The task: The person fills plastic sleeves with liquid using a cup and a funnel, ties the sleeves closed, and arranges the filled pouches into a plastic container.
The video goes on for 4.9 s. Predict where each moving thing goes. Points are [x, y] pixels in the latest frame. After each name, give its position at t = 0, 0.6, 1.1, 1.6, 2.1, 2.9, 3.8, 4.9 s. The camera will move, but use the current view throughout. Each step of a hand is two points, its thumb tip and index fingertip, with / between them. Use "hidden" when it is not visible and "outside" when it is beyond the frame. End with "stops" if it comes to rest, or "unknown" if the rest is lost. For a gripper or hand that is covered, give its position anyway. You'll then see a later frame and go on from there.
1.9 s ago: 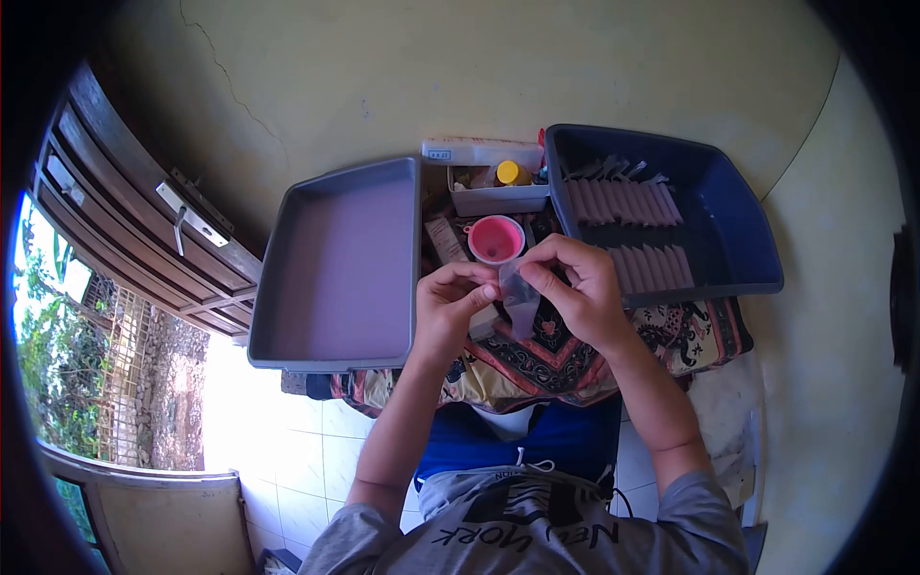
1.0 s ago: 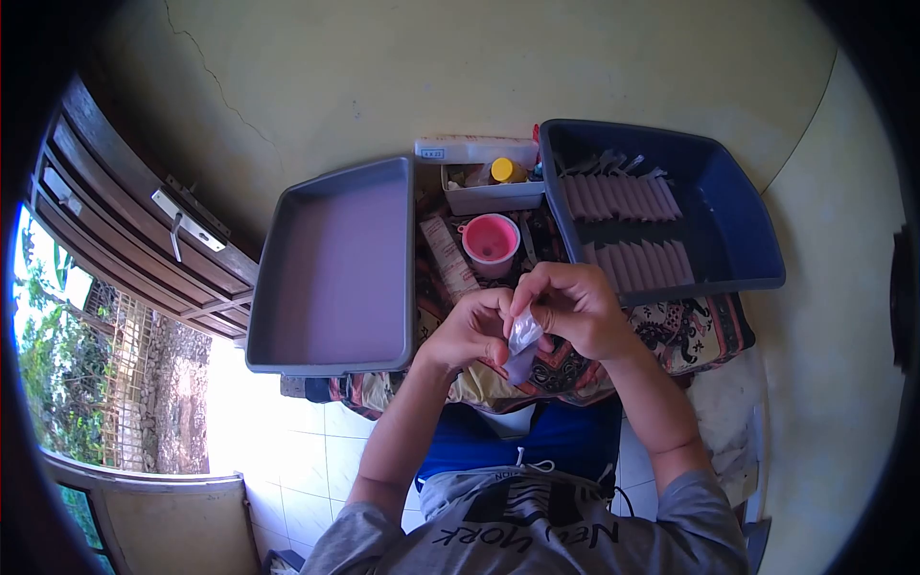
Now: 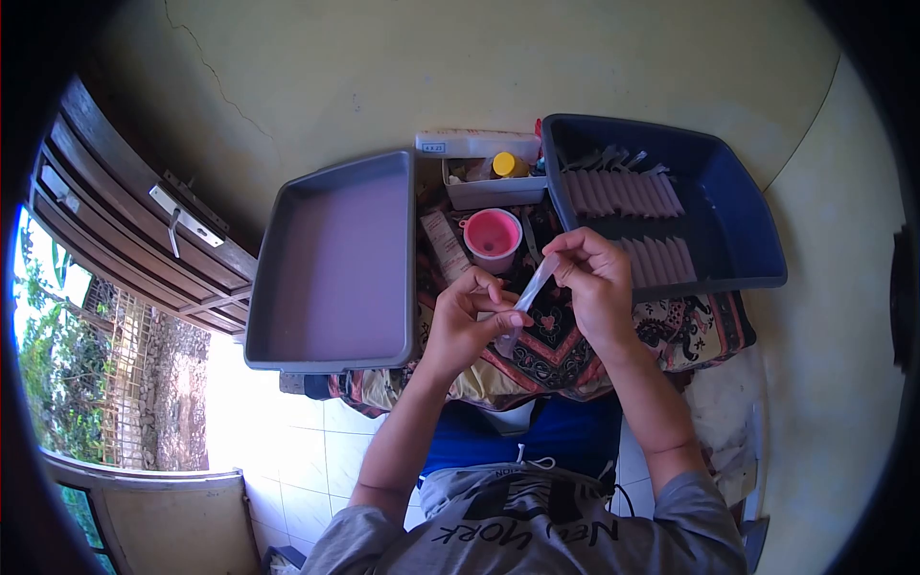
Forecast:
plastic pouch of purple liquid: [509, 333] [505, 314] [500, 328] [505, 327] [496, 327] stops
left hand: [521, 316]/[497, 296] [510, 302]/[477, 300] [506, 316]/[481, 310] [502, 328]/[494, 318] [499, 328]/[483, 315] [511, 316]/[498, 297] [518, 316]/[508, 289] [516, 317]/[500, 296]
right hand: [548, 254]/[547, 251] [578, 259]/[579, 234] [526, 307]/[514, 291] [523, 331]/[533, 321] [530, 310]/[542, 316] [515, 308]/[522, 306] [518, 297]/[521, 302] [524, 315]/[531, 313]

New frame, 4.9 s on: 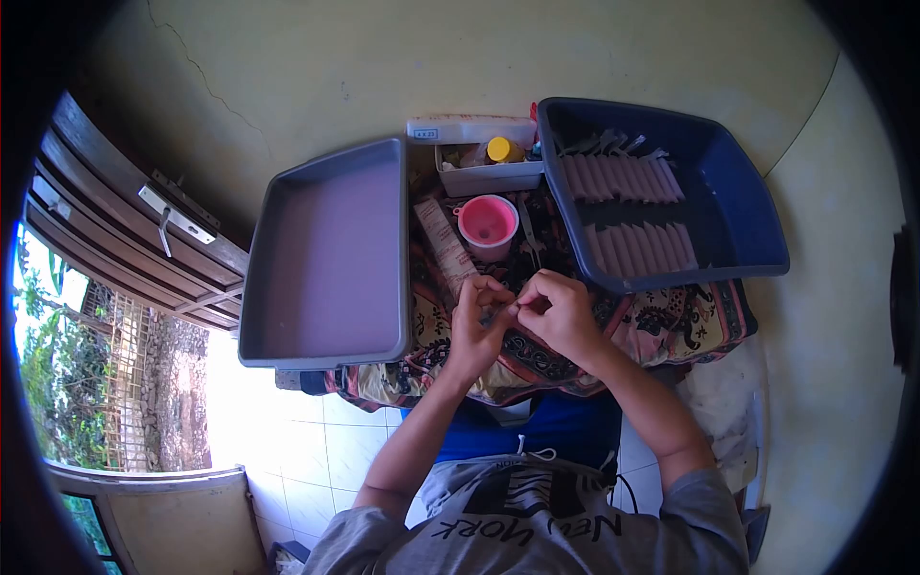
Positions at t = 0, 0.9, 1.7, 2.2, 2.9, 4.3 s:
plastic pouch of purple liquid: [492, 316] [494, 316] [511, 326] [516, 343] [533, 329] [519, 316]
left hand: [514, 308]/[497, 286] [513, 307]/[497, 287] [504, 317]/[502, 309] [507, 329]/[500, 313] [518, 313]/[517, 301] [512, 286]/[512, 288]
right hand: [522, 305]/[529, 303] [524, 303]/[519, 291] [509, 316]/[513, 316] [524, 307]/[526, 322] [530, 307]/[534, 316] [529, 315]/[523, 297]

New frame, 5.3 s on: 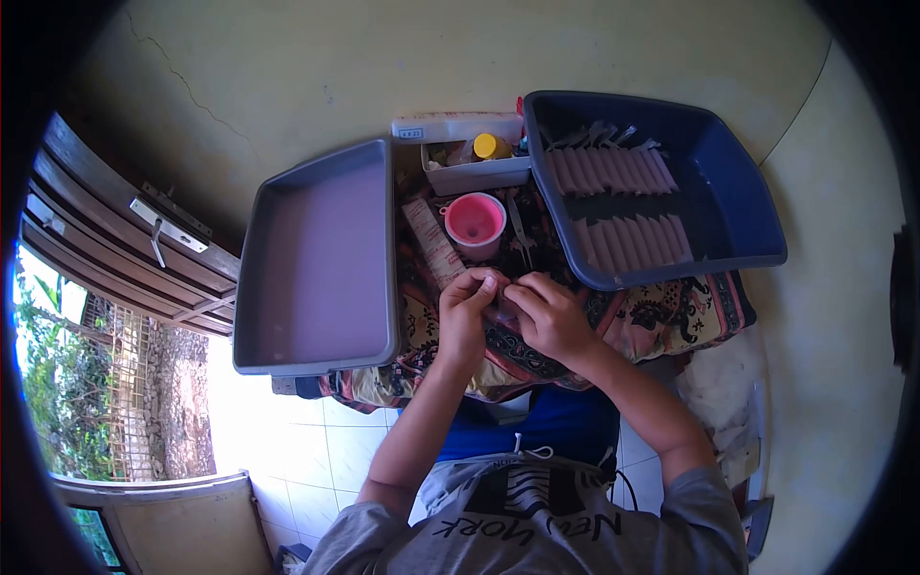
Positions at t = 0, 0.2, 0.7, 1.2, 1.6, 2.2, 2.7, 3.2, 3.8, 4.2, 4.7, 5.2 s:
plastic pouch of purple liquid: [503, 309] [498, 312] [511, 330] [482, 346] [498, 320] [487, 326] [489, 319] [497, 314] [491, 321] [497, 317] [505, 326] [499, 328]
left hand: [494, 276]/[503, 275] [482, 279]/[490, 282] [493, 303]/[498, 314] [474, 294]/[478, 305] [492, 297]/[495, 305] [478, 282]/[484, 292] [478, 279]/[484, 290] [466, 282]/[477, 292] [486, 301]/[489, 299] [503, 310]/[503, 306] [490, 303]/[493, 305] [490, 294]/[495, 295]
right hand: [517, 306]/[510, 290] [510, 314]/[507, 298] [511, 333]/[515, 321] [500, 342]/[504, 335] [511, 320]/[519, 317] [503, 325]/[512, 317] [502, 330]/[505, 321] [511, 315]/[515, 307] [509, 324]/[510, 314] [505, 315]/[510, 307] [505, 323]/[504, 312] [493, 329]/[496, 318]

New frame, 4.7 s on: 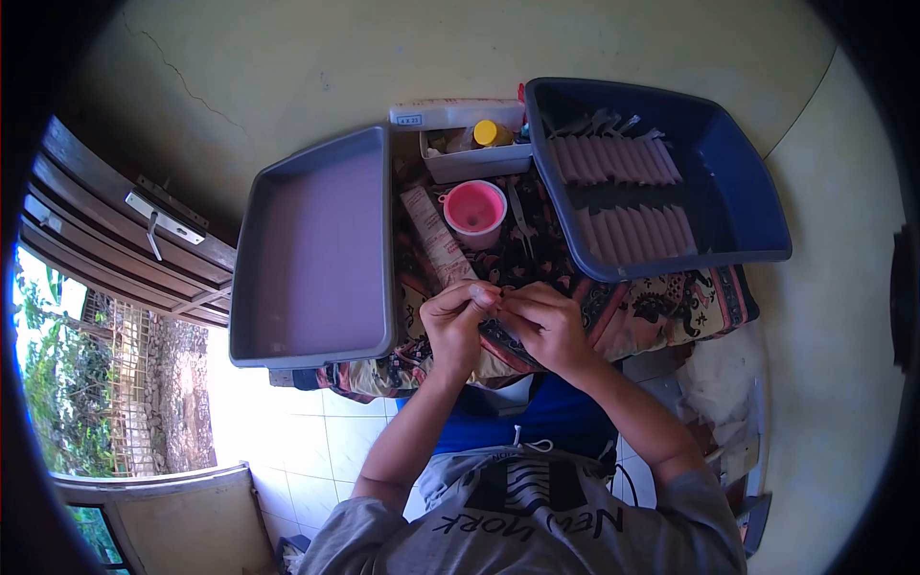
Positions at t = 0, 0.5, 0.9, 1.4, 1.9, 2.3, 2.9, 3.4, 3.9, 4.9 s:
plastic pouch of purple liquid: [505, 318] [499, 320] [505, 316] [510, 330] [520, 312] [552, 282] [642, 225] [696, 169] [681, 168] [667, 161]
left hand: [490, 294]/[493, 296] [490, 284]/[495, 285] [487, 287]/[493, 283] [480, 271]/[487, 264] [465, 274]/[446, 240] [552, 312]/[551, 285] [652, 261]/[649, 237] [681, 170]/[667, 174] [668, 192]/[678, 167] [666, 202]/[673, 184]
right hand: [505, 315]/[504, 303] [493, 321]/[496, 309] [498, 319]/[505, 308] [500, 329]/[502, 311] [516, 322]/[520, 281] [554, 289]/[562, 247] [661, 246]/[665, 216] [703, 167]/[703, 155] [691, 170]/[692, 160] [685, 169]/[677, 161]

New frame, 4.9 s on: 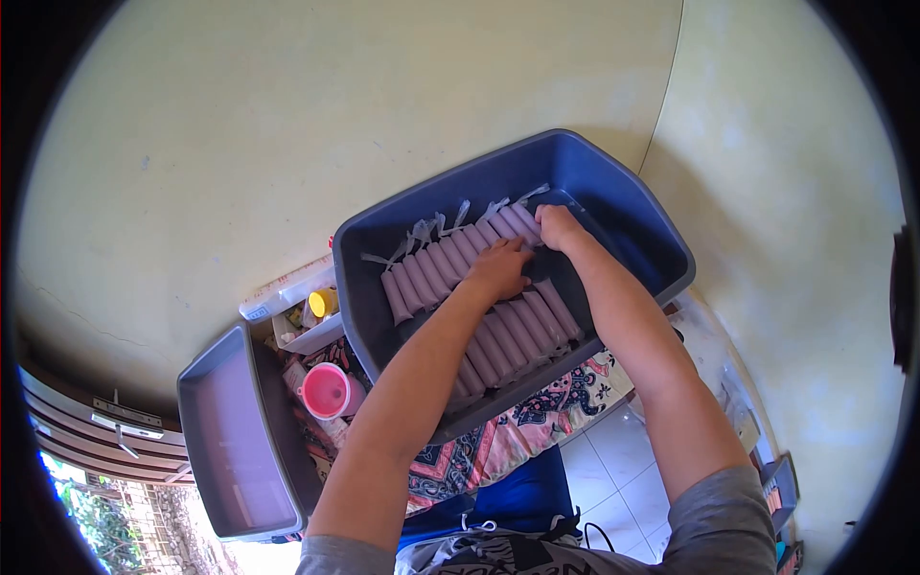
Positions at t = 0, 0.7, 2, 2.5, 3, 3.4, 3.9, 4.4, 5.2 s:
plastic pouch of purple liquid: [528, 220] [531, 221] [487, 266] stops
empty clear plastic sleeve: hidden hidden hidden hidden hidden [353, 462] [345, 450] [347, 531] [348, 514]
left hand: [526, 284]/[530, 256] [518, 269]/[522, 247] [351, 467]/[337, 453] [338, 466]/[334, 450] [346, 467]/[341, 451] [342, 469]/[341, 453] [344, 466]/[338, 451] [325, 501]/[335, 468] [332, 496]/[329, 482]
right hand: [546, 225]/[536, 218] [550, 208]/[547, 203] [369, 473]/[365, 466] [364, 450]/[363, 443] [366, 452]/[361, 438] [363, 455]/[356, 445] [356, 445]/[355, 439] [339, 500]/[341, 496] [335, 488]/[337, 480]

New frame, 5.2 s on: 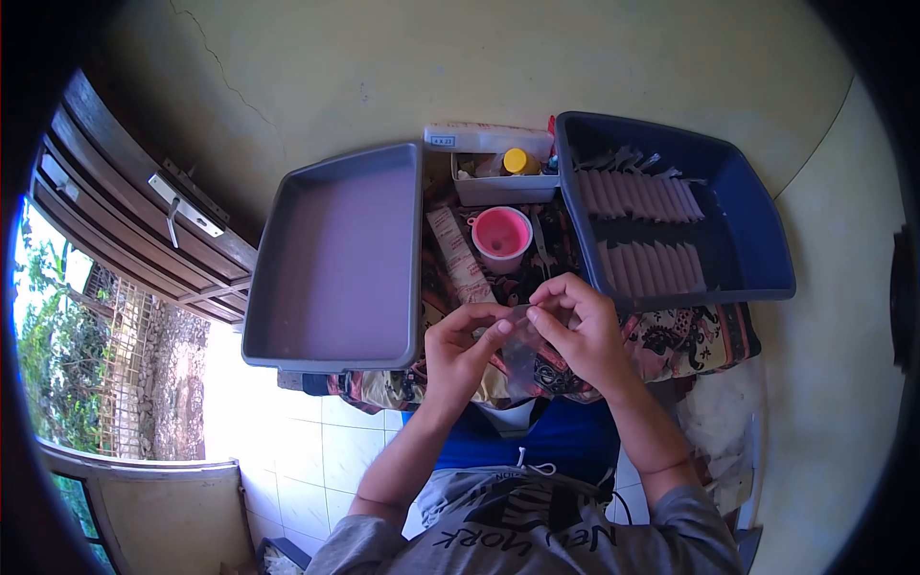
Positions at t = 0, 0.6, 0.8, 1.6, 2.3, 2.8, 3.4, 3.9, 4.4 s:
empty clear plastic sleeve: [519, 352] [499, 326] [491, 326] [497, 324] [497, 314] [494, 312] [499, 308] [500, 323] [490, 328]
pink funnel: [502, 233] [501, 230] [499, 226] [516, 200] [524, 220] [533, 212] [554, 233] [526, 252] [479, 267]
left hand: [508, 326]/[508, 310] [488, 313]/[467, 291] [488, 318]/[465, 294] [500, 319]/[480, 296] [494, 311]/[477, 290] [496, 300]/[477, 278] [502, 291]/[481, 263] [514, 295]/[487, 258] [503, 303]/[462, 265]
right hand: [532, 311]/[536, 304] [495, 251]/[498, 235] [483, 252]/[487, 243] [523, 237]/[518, 233] [533, 252]/[532, 247] [548, 250]/[545, 242] [595, 260]/[594, 253] [560, 279]/[557, 275] [535, 287]/[539, 274]

